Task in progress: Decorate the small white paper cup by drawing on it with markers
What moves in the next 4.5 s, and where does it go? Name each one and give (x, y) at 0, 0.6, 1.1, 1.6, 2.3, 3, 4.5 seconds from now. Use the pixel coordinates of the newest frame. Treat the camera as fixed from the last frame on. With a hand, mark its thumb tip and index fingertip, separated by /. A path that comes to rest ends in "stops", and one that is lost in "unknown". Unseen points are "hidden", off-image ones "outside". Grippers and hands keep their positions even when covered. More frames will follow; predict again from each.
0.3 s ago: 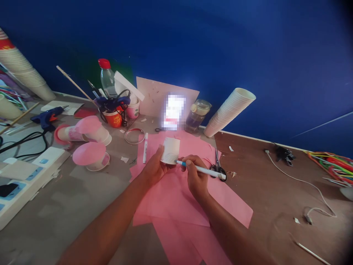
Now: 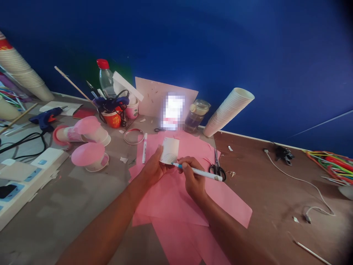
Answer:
white marker with blue band: (197, 172) (200, 169) (198, 170) (203, 168) (201, 167) (204, 168) (200, 172)
right hand: (184, 162)/(179, 167) (187, 160)/(182, 164) (186, 160)/(181, 165) (191, 158)/(185, 162) (189, 158)/(184, 163) (198, 159)/(187, 160) (188, 163)/(183, 161)

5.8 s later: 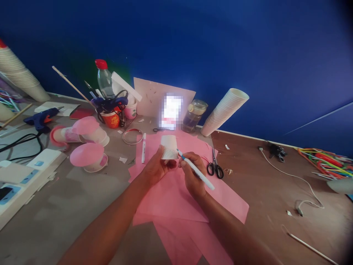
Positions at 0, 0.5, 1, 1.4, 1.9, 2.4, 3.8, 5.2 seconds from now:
left hand: (163, 143)/(172, 153) (163, 144)/(171, 155) (163, 144)/(169, 157) (162, 144)/(169, 155) (162, 143)/(169, 156) (163, 143)/(166, 158) (164, 144)/(170, 155) (165, 145)/(169, 158)

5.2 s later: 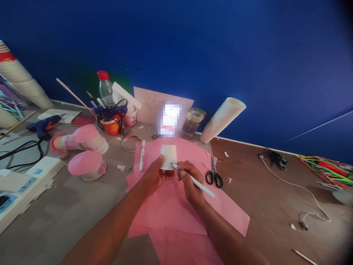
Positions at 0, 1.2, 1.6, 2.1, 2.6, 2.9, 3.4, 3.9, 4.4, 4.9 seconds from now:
white marker with blue band: (193, 180) (194, 179) (190, 184) (188, 185) (188, 184) (192, 182) (192, 182) (187, 185) stops
left hand: (162, 154)/(167, 167) (161, 152)/(165, 167) (162, 155)/(169, 164) (160, 155)/(171, 161) (158, 152)/(170, 158) (155, 151)/(168, 158) (156, 152)/(168, 158) (159, 153)/(169, 160) (158, 153)/(170, 155) (155, 152)/(170, 156)
right hand: (182, 171)/(178, 171) (182, 170)/(179, 170) (182, 176)/(174, 171) (179, 175)/(173, 171) (179, 174)/(173, 173) (182, 171)/(177, 171) (183, 175)/(176, 170) (177, 175)/(172, 170) stops

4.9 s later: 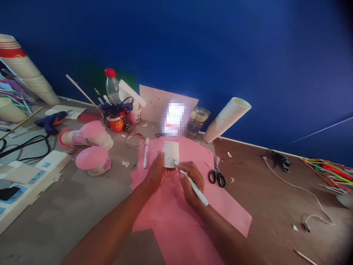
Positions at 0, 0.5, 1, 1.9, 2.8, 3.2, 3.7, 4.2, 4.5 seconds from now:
white marker with blue band: (191, 183) (190, 184) (190, 184) (195, 177) (186, 184) (186, 184) (192, 181) (190, 179) (190, 179)
left hand: (160, 150)/(174, 154) (160, 150)/(174, 154) (162, 149)/(173, 152) (157, 146)/(170, 153) (160, 149)/(171, 151) stops
right hand: (181, 173)/(176, 168) (180, 173)/(174, 167) (179, 173)/(174, 169) (188, 171)/(181, 163) (177, 176)/(173, 170) (177, 175)/(174, 170) (182, 173)/(178, 174) (182, 174)/(176, 170) (183, 172)/(176, 169)

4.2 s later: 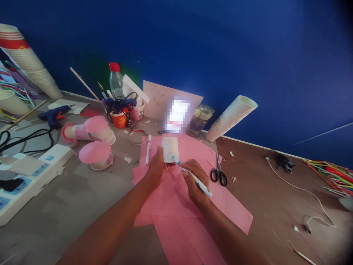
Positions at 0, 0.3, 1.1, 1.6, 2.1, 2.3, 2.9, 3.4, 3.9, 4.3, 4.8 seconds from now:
white marker with blue band: (193, 177) (194, 176) (198, 177) (189, 180) (187, 181) (187, 180) (198, 181) (190, 178) (192, 179) (188, 182) (188, 183)
right hand: (186, 171)/(179, 166) (186, 169)/(180, 166) (188, 168)/(183, 170) (182, 174)/(175, 167) (180, 174)/(174, 167) (180, 173)/(174, 166) (188, 170)/(184, 171) (183, 172)/(178, 167) (186, 174)/(180, 169) (180, 176)/(175, 168) (180, 176)/(175, 170)

